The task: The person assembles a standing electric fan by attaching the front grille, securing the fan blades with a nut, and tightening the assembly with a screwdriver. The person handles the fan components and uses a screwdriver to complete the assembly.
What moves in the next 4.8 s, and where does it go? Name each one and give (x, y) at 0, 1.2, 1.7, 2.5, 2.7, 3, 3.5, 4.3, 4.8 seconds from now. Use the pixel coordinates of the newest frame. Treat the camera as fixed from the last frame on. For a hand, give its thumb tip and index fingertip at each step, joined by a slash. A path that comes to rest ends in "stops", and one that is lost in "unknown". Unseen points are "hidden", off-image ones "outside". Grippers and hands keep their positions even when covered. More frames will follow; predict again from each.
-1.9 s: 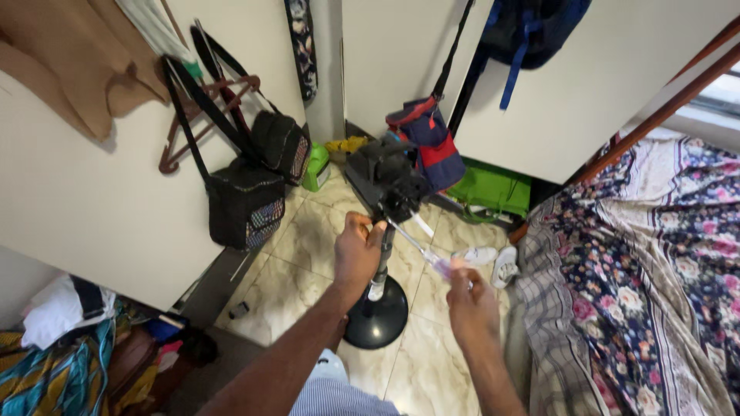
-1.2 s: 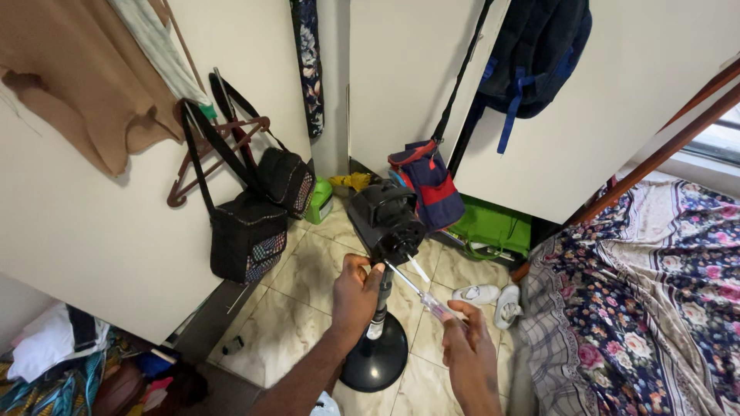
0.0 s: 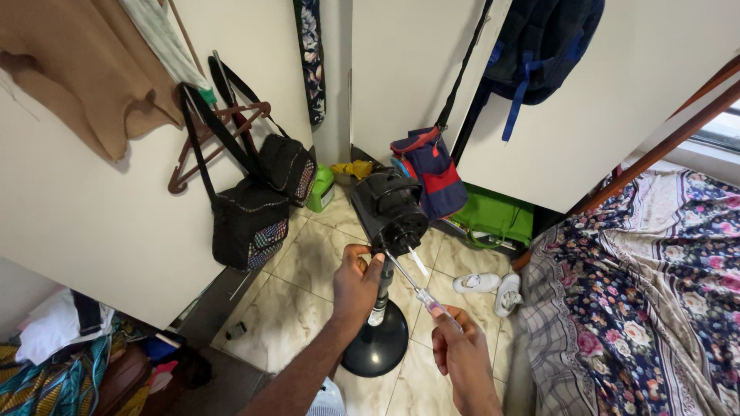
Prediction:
purple-handled screwdriver: (424, 297) (428, 314) (499, 315) (421, 214) (400, 199) (387, 181) (369, 153) (359, 141) (368, 157)
black fan stand with motor: (386, 254) (386, 254) (386, 254) (386, 231) (367, 224) (357, 199) (344, 174) (337, 164) (343, 181)
left hand: (381, 258)/(370, 254) (379, 265)/(392, 275) (352, 251)/(356, 262) (391, 148)/(380, 149) (366, 133)/(357, 142) (346, 109)/(340, 125) (328, 79)/(327, 97) (314, 73)/(317, 87) (326, 89)/(327, 102)
right hand: (438, 310)/(431, 318) (448, 327)/(440, 332) (514, 312)/(508, 310) (407, 212)/(411, 216) (388, 200)/(391, 209) (376, 189)/(379, 183) (357, 161)/(359, 160) (344, 146)/(347, 139) (353, 161)/(359, 164)

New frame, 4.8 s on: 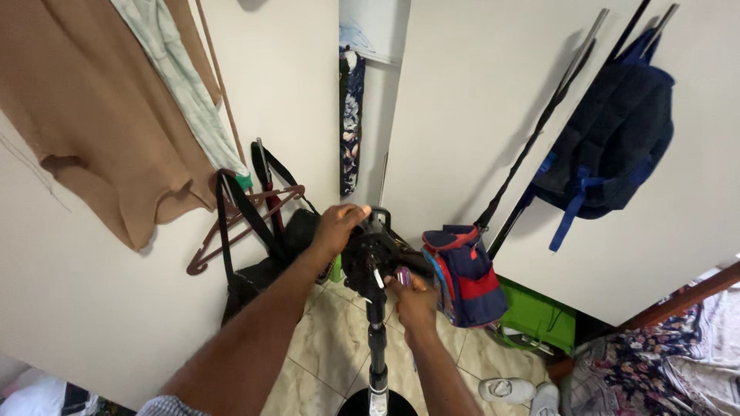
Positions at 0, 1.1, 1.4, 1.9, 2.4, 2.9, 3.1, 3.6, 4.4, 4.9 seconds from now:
purple-handled screwdriver: (404, 277) (454, 328) (446, 314) (442, 303) (455, 332) (463, 351) (473, 363) outside outside outside
black fan stand with motor: (375, 298) (397, 337) (392, 333) (391, 326) (398, 342) (409, 342) (415, 359) stops
left hand: (366, 210)/(365, 218) (416, 277)/(411, 274) (407, 266)/(401, 268) (400, 255)/(393, 261) (414, 285)/(406, 280) (425, 303)/(407, 290) (383, 288)/(383, 295) outside outside outside
right hand: (388, 280)/(394, 284) (430, 318)/(441, 332) (421, 306)/(430, 320) (415, 298)/(422, 305) (430, 325)/(445, 340) (440, 343)/(452, 355) (451, 354)/(468, 355) outside outside outside

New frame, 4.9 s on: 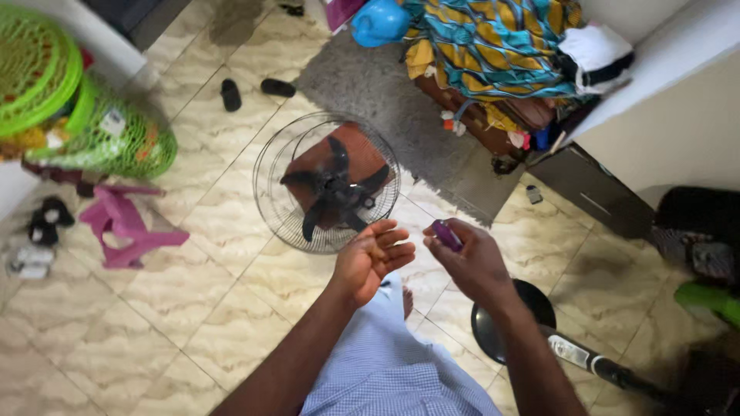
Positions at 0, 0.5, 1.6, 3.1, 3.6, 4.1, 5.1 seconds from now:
purple-handled screwdriver: (446, 236) (380, 224) (381, 184) (428, 209) (455, 180) (471, 173) outside
round black wire fan grille: (327, 183) (327, 183) (327, 183) (350, 189) (331, 166) (332, 155) (444, 221)
left hand: (381, 246)/(392, 225) (312, 249)/(317, 222) (276, 203)/(284, 209) (300, 200)/(304, 206) (325, 167)/(324, 158) (270, 128)/(267, 116) (350, 101)/(353, 118)
right hand: (430, 243)/(435, 236) (365, 235)/(367, 225) (364, 180)/(367, 183) (418, 209)/(418, 212) (437, 172)/(436, 177) (450, 164)/(449, 172) (541, 374)/(542, 383)

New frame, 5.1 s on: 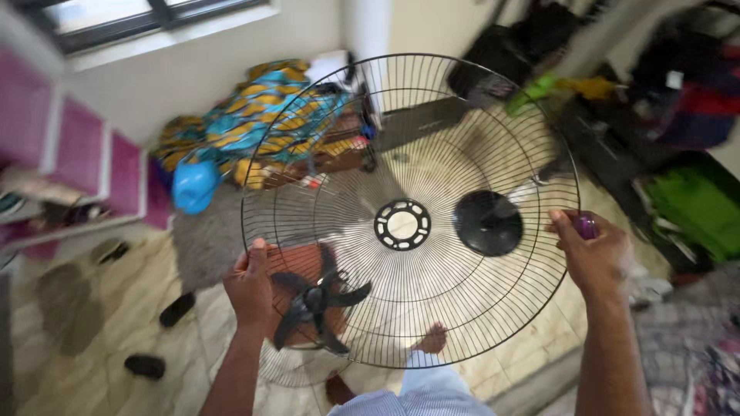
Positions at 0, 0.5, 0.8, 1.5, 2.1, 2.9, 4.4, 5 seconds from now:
purple-handled screwdriver: (586, 228) outside outside outside outside outside outside outside
round black wire fan grille: (402, 224) (543, 194) (577, 153) (645, 94) (666, 69) (663, 68) (662, 61) (662, 61)
left hand: (257, 245)/(271, 251) (392, 176)/(393, 180) (429, 135)/(425, 140) (509, 52)/(505, 60) (523, 29)/(522, 33) (509, 54)/(506, 56) (646, 73)/(645, 94) (643, 74)/(648, 84)
right hand: (552, 215)/(557, 218) (718, 215)/(715, 223) outside outside outside outside outside outside

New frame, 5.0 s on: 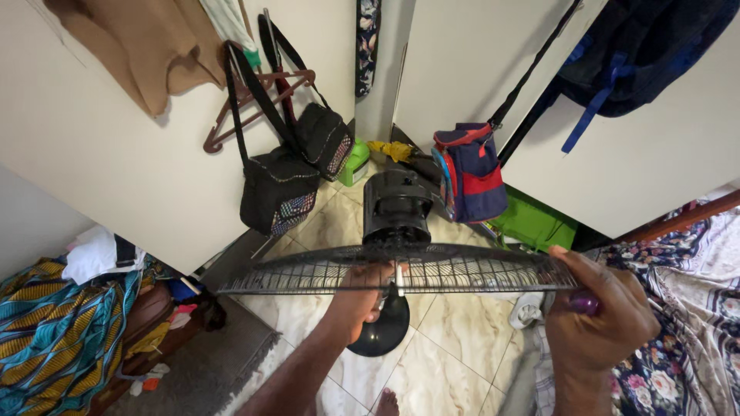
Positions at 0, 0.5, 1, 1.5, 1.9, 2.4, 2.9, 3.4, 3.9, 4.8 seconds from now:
purple-handled screwdriver: (583, 303) (616, 244) (615, 214) (610, 208) (608, 227) (597, 260) (620, 303) (496, 351) outside outside
round black wire fan grille: (397, 266) (409, 231) (412, 237) (409, 232) (408, 233) (406, 243) (411, 243) (431, 250) (431, 250) hidden
left hand: (392, 267)/(404, 270) (399, 240)/(399, 252) (390, 236)/(374, 246) (389, 234)/(373, 240) (389, 241)/(373, 244) (387, 255)/(376, 248) (394, 259)/(385, 247) (393, 276)/(397, 276) (343, 361)/(359, 363) outside
right hand: (576, 276)/(566, 249) (581, 216)/(591, 207) (574, 180)/(586, 181) (574, 183)/(583, 184) (568, 208)/(589, 196) (557, 238)/(594, 224) (600, 290)/(631, 284) (470, 325)/(476, 320) outside/(354, 412) outside

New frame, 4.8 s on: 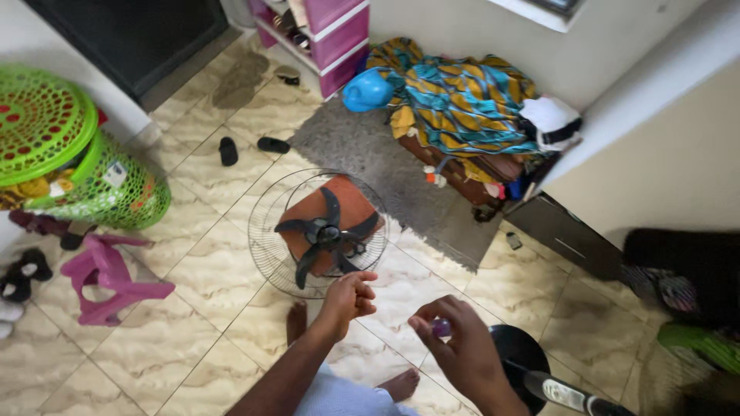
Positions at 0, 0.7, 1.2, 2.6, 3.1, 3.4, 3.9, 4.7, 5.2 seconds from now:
purple-handled screwdriver: (441, 328) (380, 244) (365, 210) (363, 215) (363, 215) (363, 215) (363, 215) (363, 215) hidden
black star-shaped nut: (360, 247) (360, 247) hidden (370, 227) (349, 219) (393, 227) (467, 308) outside outside
black plastic locking ring: hidden (364, 249) (364, 249) (374, 237) (354, 235) (385, 249) (465, 362) outside outside
left hand: (362, 285)/(374, 279) (326, 239)/(326, 244) (337, 222)/(339, 225) (347, 223)/(343, 221) (354, 212)/(350, 219) (385, 219)/(380, 231) (462, 295)/(458, 309) outside outside
right hand: (414, 322)/(420, 318) (387, 244)/(388, 248) (370, 214)/(376, 217) (362, 229)/(371, 221) (344, 226)/(356, 201) (379, 242)/(389, 229) (477, 366)/(488, 351) outside outside

